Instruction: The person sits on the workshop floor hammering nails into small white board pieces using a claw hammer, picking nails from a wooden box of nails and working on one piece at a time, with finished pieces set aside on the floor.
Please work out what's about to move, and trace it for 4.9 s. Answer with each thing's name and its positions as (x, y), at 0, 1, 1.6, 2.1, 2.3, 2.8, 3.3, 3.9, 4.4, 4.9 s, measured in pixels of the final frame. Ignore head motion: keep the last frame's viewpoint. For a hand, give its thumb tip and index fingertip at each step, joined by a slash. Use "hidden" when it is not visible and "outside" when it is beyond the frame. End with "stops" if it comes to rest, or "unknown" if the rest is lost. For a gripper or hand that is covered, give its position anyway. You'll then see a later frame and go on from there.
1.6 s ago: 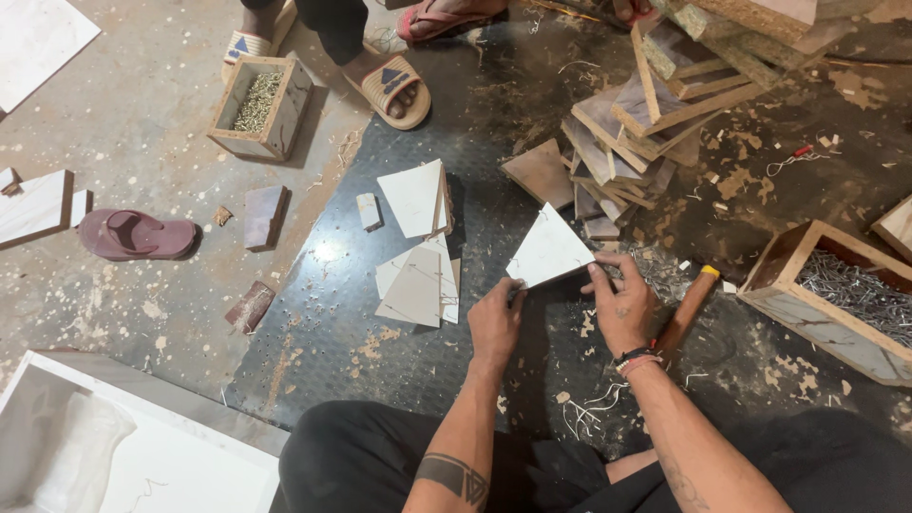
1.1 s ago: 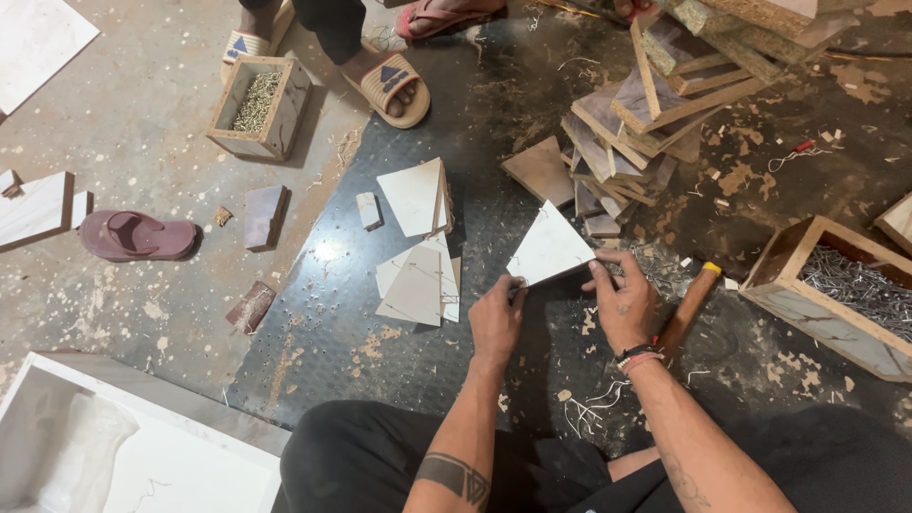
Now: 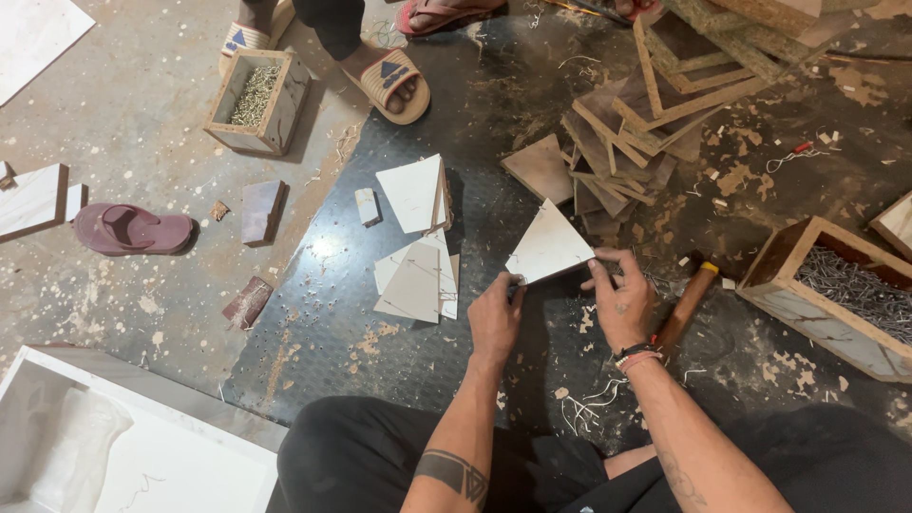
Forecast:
thin white trapezoid piece with nails: (549, 245) (548, 245) (547, 244) (545, 241) (545, 242) (546, 243) (545, 242) (547, 243) (548, 244) (497, 252)
left hand: (522, 285)/(515, 280) (522, 286)/(516, 280) (522, 285)/(515, 281) (521, 283)/(514, 279) (522, 282)/(514, 278) (522, 285)/(515, 280) (522, 282)/(515, 276) (512, 289)/(513, 273) (520, 273)/(518, 269) (478, 278)/(473, 275)

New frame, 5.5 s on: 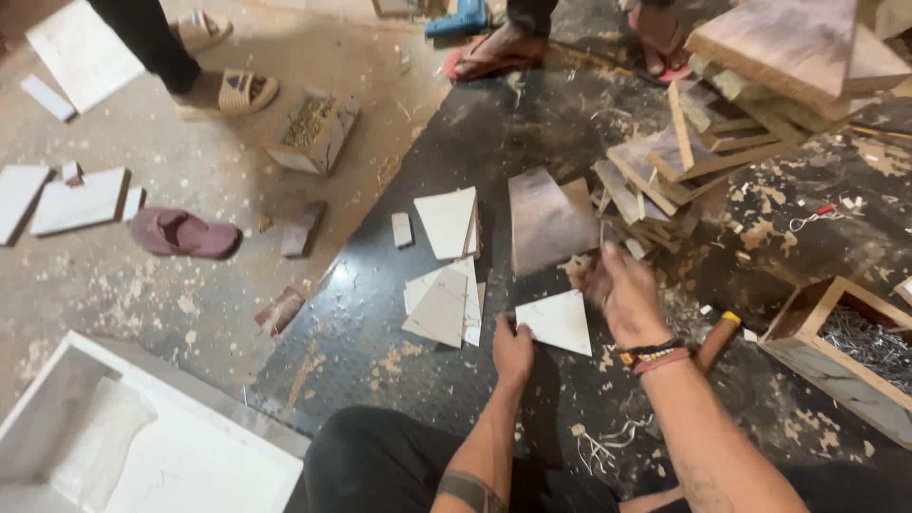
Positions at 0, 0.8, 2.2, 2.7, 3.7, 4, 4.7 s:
thin white trapezoid piece with nails: (559, 321) (474, 295) (372, 348) stops
thick brown trapezoid block: (549, 221) (537, 117) stops
thin white trapezoid piece: (446, 221) (446, 221) (446, 213) (558, 295) (496, 288) stops
thin white trapezoid piece: hidden hidden hidden hidden (571, 287) (589, 350) (562, 355)
left hand: (523, 320)/(519, 315) (466, 270)/(455, 263) (462, 249)/(420, 214) (551, 331)/(535, 277) (556, 327)/(542, 293) (555, 382)/(561, 347) (536, 319)/(518, 292)
right hand: (610, 247)/(595, 252) (570, 334)/(566, 333) (579, 339)/(574, 338) (584, 344)/(579, 340) (587, 345)/(582, 338) (625, 326)/(622, 321) (567, 384)/(586, 325)

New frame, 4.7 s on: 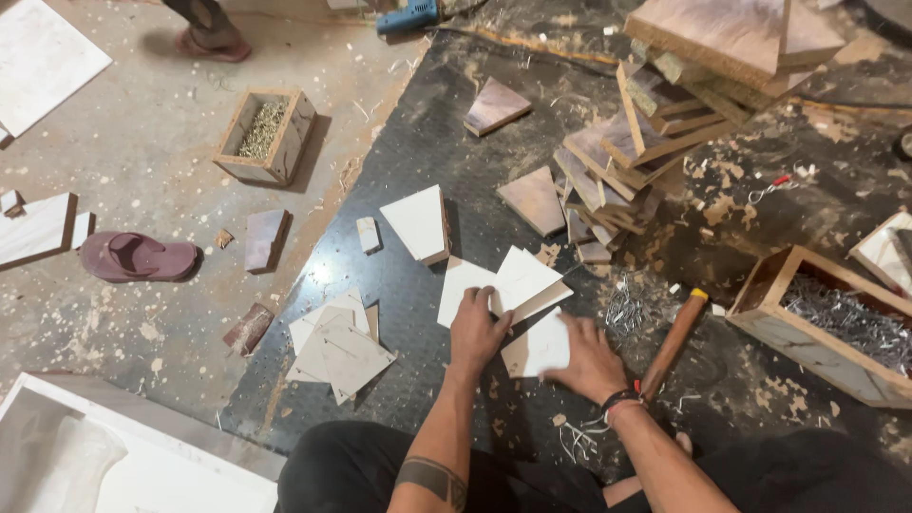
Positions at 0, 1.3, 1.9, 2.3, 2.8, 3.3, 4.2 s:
thin white trapezoid piece: (540, 346) (551, 366) (509, 357) (514, 355) (532, 358) (531, 342) (543, 337)
thin white trapezoid piece: (524, 281) (544, 309) (547, 311) (550, 301) (548, 292) (554, 278) (554, 278)
left hand: (511, 313)/(491, 287) (510, 381)/(526, 347) (470, 345)/(485, 331) (472, 347)/(490, 333) (488, 390)/(510, 335) (494, 350)/(507, 314) (506, 356)/(514, 315)
right hand: (547, 374)/(561, 314) (570, 319)/(570, 301) (575, 343)/(574, 315) (582, 327)/(582, 305) (577, 319)/(579, 295) (593, 251)/(590, 244) (614, 215)/(605, 220)

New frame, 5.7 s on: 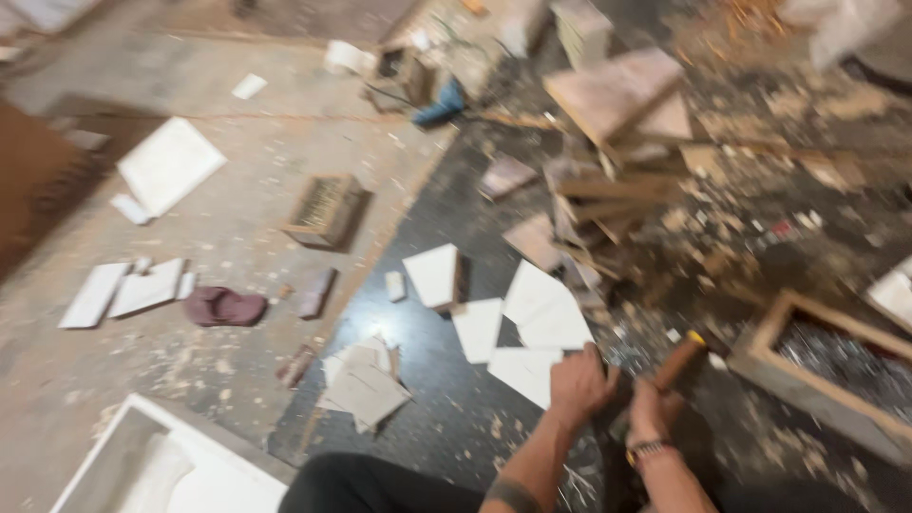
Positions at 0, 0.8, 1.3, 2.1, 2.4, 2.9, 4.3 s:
claw hammer with wooden handle: (675, 365) (583, 353) (570, 333) (565, 342) (564, 342) (560, 346) (539, 358)
left hand: (619, 364)/(590, 358) (560, 368)/(553, 360) (544, 366)/(541, 360) (541, 363)/(541, 358) (542, 366)/(542, 360) (544, 368)/(542, 361) (559, 363)/(557, 356)
right hand: (639, 367)/(643, 379) (604, 344)/(608, 344) (590, 342)/(591, 337) (594, 346)/(593, 339) (590, 348)/(589, 342) (595, 355)/(595, 351) (582, 437)/(589, 427)

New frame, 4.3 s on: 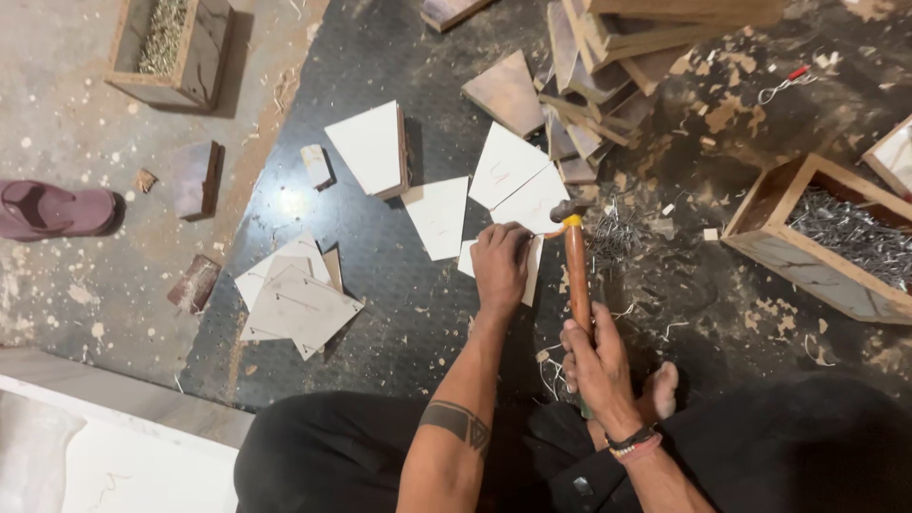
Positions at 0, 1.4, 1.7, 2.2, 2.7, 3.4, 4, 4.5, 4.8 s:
claw hammer with wooden handle: (577, 271) (642, 252) (649, 246) (627, 232) (606, 216) (596, 231) (573, 231) (532, 264) (529, 264)
left hand: (529, 242)/(527, 234) (573, 264)/(570, 251) (591, 267)/(577, 253) (581, 253)/(573, 248) (524, 241)/(522, 223) (478, 241)/(477, 230) (480, 244)/(479, 234) stops
right hand: (567, 324)/(570, 311) (619, 304)/(608, 291) (622, 290)/(608, 281) (602, 275)/(589, 265) (589, 257)/(579, 256) (576, 277)/(585, 260) (567, 286)/(572, 254) (547, 316)/(558, 274) (549, 312)/(560, 278)

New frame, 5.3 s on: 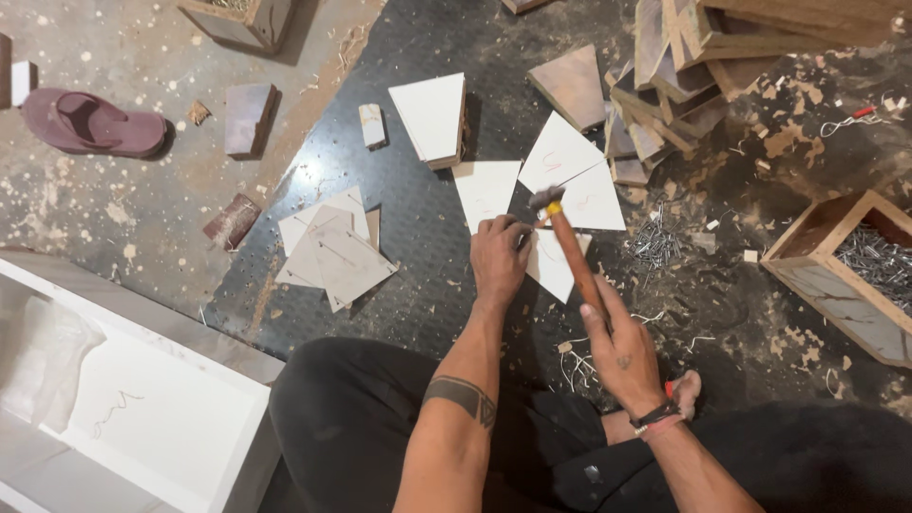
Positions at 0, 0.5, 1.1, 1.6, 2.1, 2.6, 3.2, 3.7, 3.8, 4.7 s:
claw hammer with wooden handle: (573, 254) (577, 261) (610, 245) (737, 226) (728, 217) (720, 216) (653, 217) (575, 248) (564, 258) (570, 273)
left hand: (529, 241)/(527, 228) (528, 235)/(525, 226) (527, 233)/(527, 227) (549, 242)/(563, 223) (625, 284)/(624, 270) (642, 277)/(632, 265) (517, 229)/(509, 209) (503, 247)/(503, 239) (504, 248)/(503, 239) (510, 249)/(508, 241)
right hand: (587, 307)/(598, 275) (591, 315)/(604, 282) (610, 299)/(619, 273) (698, 279)/(689, 263) (690, 274)/(681, 259) (680, 274)/(678, 256) (633, 276)/(632, 255) (577, 304)/(583, 278) (571, 311)/(576, 288) (577, 328)/(587, 296)

